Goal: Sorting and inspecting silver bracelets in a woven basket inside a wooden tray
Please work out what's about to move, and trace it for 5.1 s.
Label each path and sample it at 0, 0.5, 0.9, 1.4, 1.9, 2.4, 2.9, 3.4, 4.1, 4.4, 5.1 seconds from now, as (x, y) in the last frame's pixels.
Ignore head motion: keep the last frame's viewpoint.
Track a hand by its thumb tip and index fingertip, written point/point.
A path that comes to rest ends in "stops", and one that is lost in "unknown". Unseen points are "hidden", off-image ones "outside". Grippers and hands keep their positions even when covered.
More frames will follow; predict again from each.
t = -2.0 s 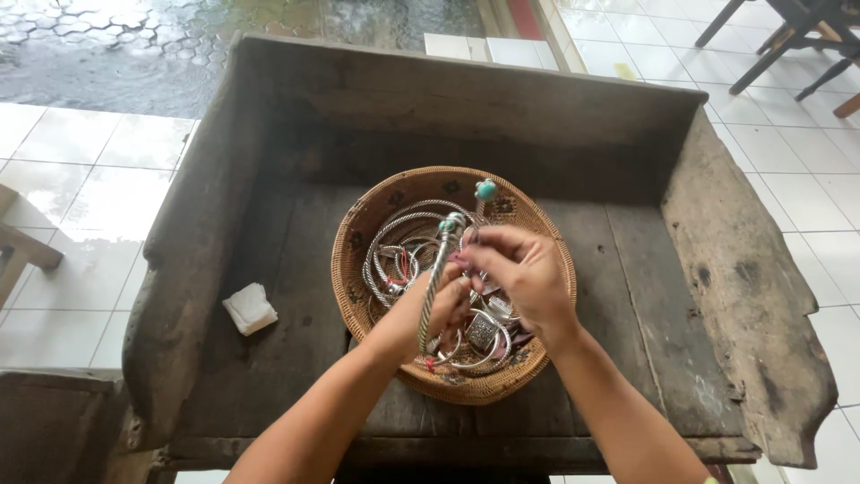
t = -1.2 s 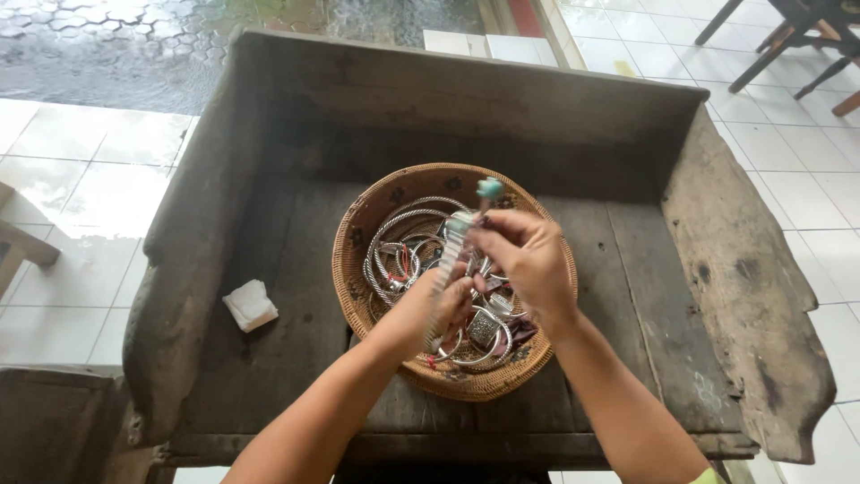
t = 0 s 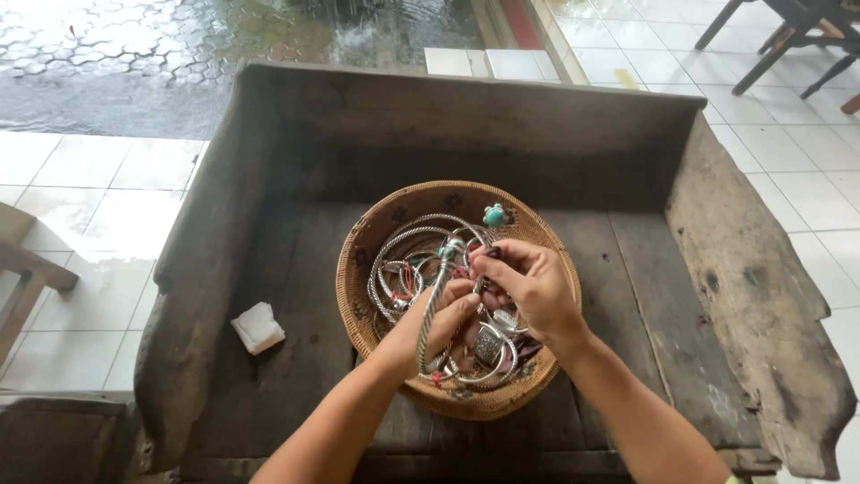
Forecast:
large twisted silver cuff with turquoise tips: (431, 309) (482, 274) (468, 331) (390, 269) (431, 277) (530, 348) (508, 322) (486, 298) (417, 274) (418, 275) (475, 287)
small maroon polishing cloth: (486, 255) (550, 244) (506, 325) (470, 243) (443, 254) (488, 227) (450, 257) (485, 215) (493, 222) (464, 226) (468, 242)
left hand: (480, 298)/(495, 308) (416, 250)/(426, 229) (430, 260)/(434, 223) (429, 263)/(439, 232) (450, 265)/(467, 269) (465, 288)/(486, 262) (457, 281)/(475, 261) (470, 293)/(492, 279) (457, 286)/(478, 271) (459, 288)/(482, 271) (465, 288)/(481, 273)
right hand: (474, 262)/(471, 266) (532, 248)/(530, 247) (502, 333)/(489, 317) (465, 256)/(457, 223) (443, 266)/(440, 255) (495, 228)/(509, 230) (449, 263)/(453, 243) (489, 218)/(494, 206) (505, 220)/(504, 213) (478, 240)/(475, 232) (465, 250)/(466, 235)

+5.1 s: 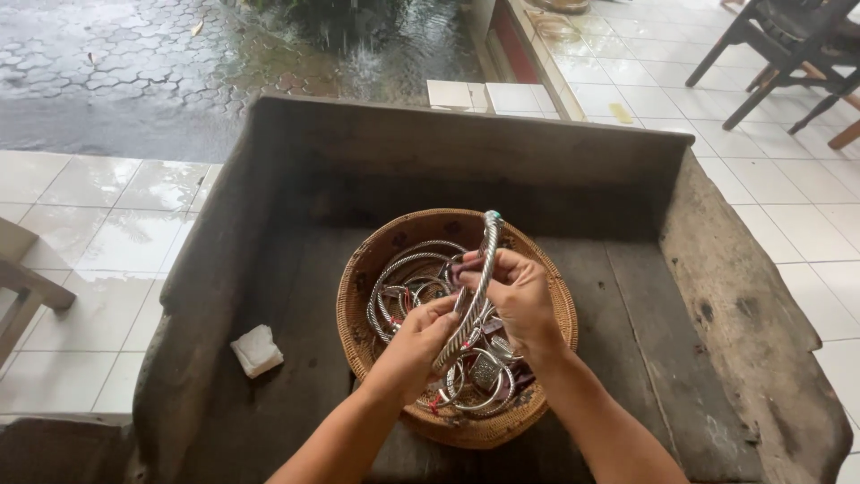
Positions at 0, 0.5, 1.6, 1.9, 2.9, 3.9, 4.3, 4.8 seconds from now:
large twisted silver cuff with turquoise tips: (472, 312) (477, 325) (451, 419) (431, 386) (420, 334) (402, 324) (386, 325) (394, 199)
small maroon polishing cloth: (465, 268) (494, 250) (492, 253) (448, 275) (463, 267) (503, 245) (481, 265) (507, 240)
left hand: (462, 313)/(478, 298) (472, 323)/(486, 313) (456, 304)/(480, 316) (453, 306)/(464, 327) (465, 310)/(481, 327) (465, 315)/(484, 329) (480, 335)/(501, 349) (410, 271)/(432, 260)
right hand: (462, 275)/(463, 261) (499, 258)/(492, 254) (484, 261)/(484, 250) (441, 290)/(438, 289) (462, 276)/(456, 274) (505, 255)/(478, 238) (480, 274)/(472, 248) (502, 241)/(504, 236)

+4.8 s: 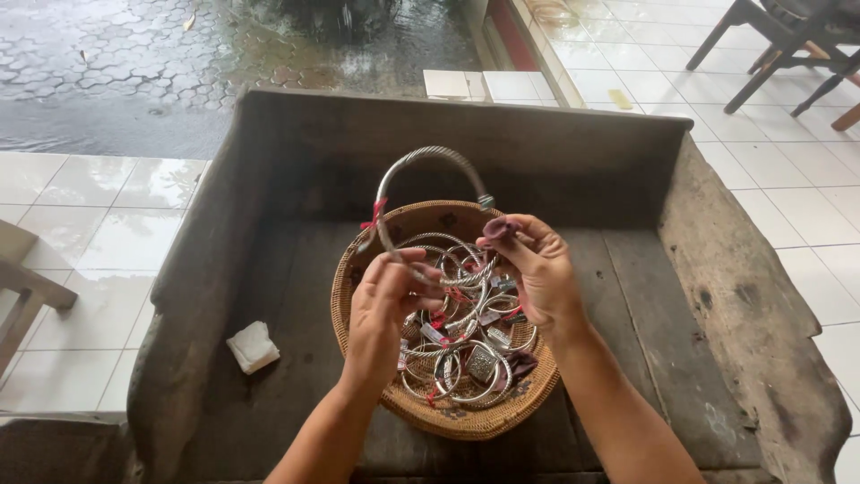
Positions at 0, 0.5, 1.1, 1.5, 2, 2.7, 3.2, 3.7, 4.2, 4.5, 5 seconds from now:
large twisted silver cuff with turquoise tips: (383, 191) (366, 195) (368, 198) (410, 228) (421, 242) (414, 246) (409, 238) (404, 234) (394, 233) (435, 260) (408, 244)
small maroon polishing cloth: (500, 230) (501, 228) (503, 251) (513, 263) (519, 274) (527, 285) (527, 291) (528, 287) (514, 277) (527, 283) (534, 287)
left hand: (400, 263)/(424, 252) (399, 264)/(410, 257) (392, 268)/(409, 257) (436, 292)/(447, 277) (446, 301)/(455, 287) (455, 314)/(462, 301) (445, 300)/(456, 287) (440, 297)/(452, 282) (436, 293)/(447, 279) (472, 326)/(478, 301) (447, 303)/(456, 285)
right hand: (495, 231)/(496, 226) (506, 232)/(492, 215) (510, 251)/(491, 228) (517, 268)/(516, 252) (526, 274)/(511, 253) (534, 275)/(524, 264) (535, 280)/(529, 269) (546, 280)/(534, 261) (532, 268)/(513, 245) (527, 273)/(520, 265) (544, 277)/(533, 265)

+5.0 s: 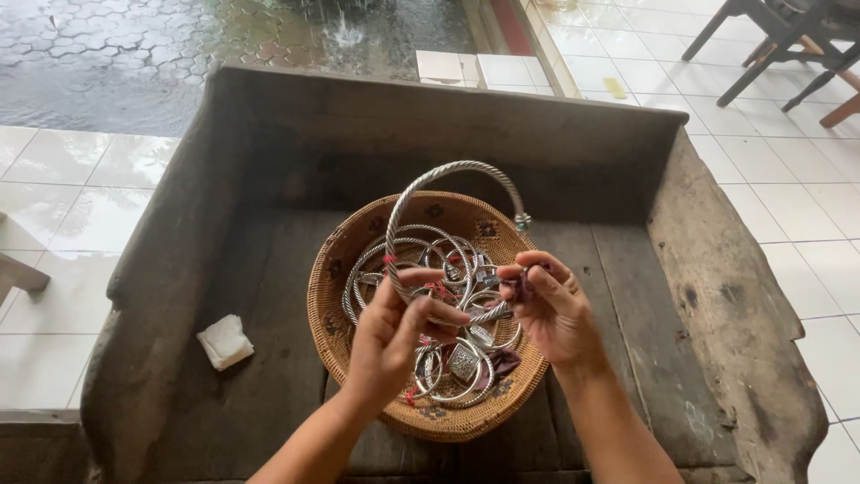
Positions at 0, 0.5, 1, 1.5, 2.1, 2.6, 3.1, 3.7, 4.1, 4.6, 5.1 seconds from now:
large twisted silver cuff with turquoise tips: (391, 238) (391, 232) (396, 244) (438, 281) (370, 229) (421, 263) (477, 281) (381, 234) (393, 245) (375, 235) (438, 275)
small maroon polishing cloth: (521, 285) (518, 287) (520, 279) (510, 298) (510, 289) (489, 279) (499, 289) (512, 301) (506, 289) (535, 254) (500, 268)
left hand: (430, 302)/(440, 282) (416, 283)/(432, 271) (439, 308)/(446, 287) (472, 365)/(476, 347) (402, 286)/(419, 267) (447, 323)/(452, 299) (452, 340)/(458, 341) (401, 281)/(422, 265) (421, 302)/(436, 270) (414, 294)/(423, 275) (450, 331)/(457, 327)
right hand: (532, 275)/(521, 262) (536, 283)/(522, 263) (531, 255)/(509, 258) (515, 269)/(499, 270) (518, 263)/(491, 255) (498, 269)/(481, 243) (502, 269)/(497, 280) (521, 288)/(502, 279) (514, 271)/(503, 270) (535, 254)/(533, 242) (501, 268)/(501, 245)

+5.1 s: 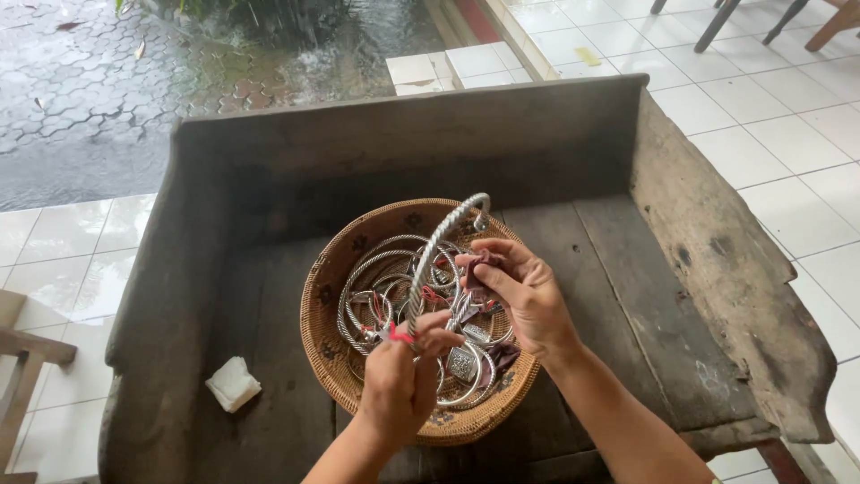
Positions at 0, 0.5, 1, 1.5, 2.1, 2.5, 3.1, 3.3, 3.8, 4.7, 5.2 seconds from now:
large twisted silver cuff with turquoise tips: (417, 289) (530, 349) (578, 357) (589, 387) (524, 369) (555, 382) (553, 366) (569, 372) (552, 381) (563, 389) (497, 317)
small maroon polishing cloth: (478, 270) (474, 280) (453, 286) (451, 301) (455, 304) (463, 303) (490, 265) (488, 272) (470, 294) (470, 306) (480, 312)
left hand: (434, 343)/(440, 339) (504, 379)/(512, 361) (516, 376)/(526, 363) (536, 436)/(526, 398) (493, 437)/(497, 411) (510, 437)/(505, 407) (480, 428)/(474, 399) (498, 403)/(473, 403) (500, 429)/(501, 409) (518, 434)/(507, 415) (481, 418)/(493, 421)
right hand: (479, 270)/(475, 248) (465, 279)/(465, 260) (483, 271)/(445, 262) (464, 286)/(455, 285) (463, 291)/(448, 286) (468, 293)/(449, 277) (492, 260)/(494, 256) (493, 264)/(494, 261) (475, 288)/(453, 274) (473, 279)/(455, 295) (470, 276)/(464, 304)

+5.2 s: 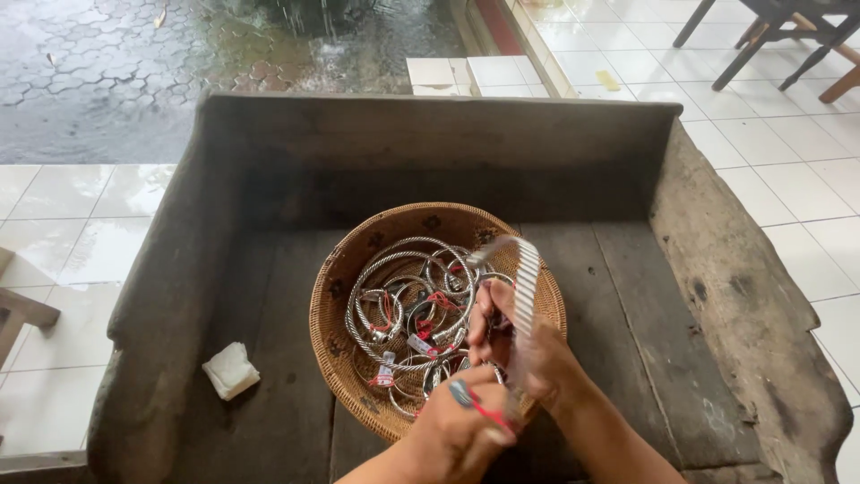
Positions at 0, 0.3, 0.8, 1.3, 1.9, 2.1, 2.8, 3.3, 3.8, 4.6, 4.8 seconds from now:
large twisted silver cuff with turquoise tips: (521, 329) (395, 271) (406, 280) (489, 317) (381, 276) (399, 291) (395, 289) (387, 289) (365, 280) (332, 268) (338, 271)
small maroon polishing cloth: (500, 323) (482, 297) (493, 289) (484, 288) (502, 293) (494, 293) (493, 302) (498, 308) (486, 299) (505, 295) (506, 289)
left hand: (503, 433)/(509, 437) (410, 345)/(440, 374) (414, 360)/(445, 390) (477, 408)/(491, 422) (392, 347)/(430, 370) (425, 376)/(461, 400) (410, 369)/(445, 394) (393, 362)/(429, 384) (374, 345)/(411, 368) (338, 331)/(383, 354) (344, 335)/(387, 356)
right hand: (493, 284)/(483, 312) (492, 302)/(460, 263) (485, 300)/(477, 314) (490, 300)/(471, 298) (501, 296)/(467, 288) (495, 293)/(475, 309) (491, 291)/(461, 275) (511, 288)/(465, 285) (492, 295)/(467, 281) (512, 288)/(503, 274) (516, 283)/(520, 271)

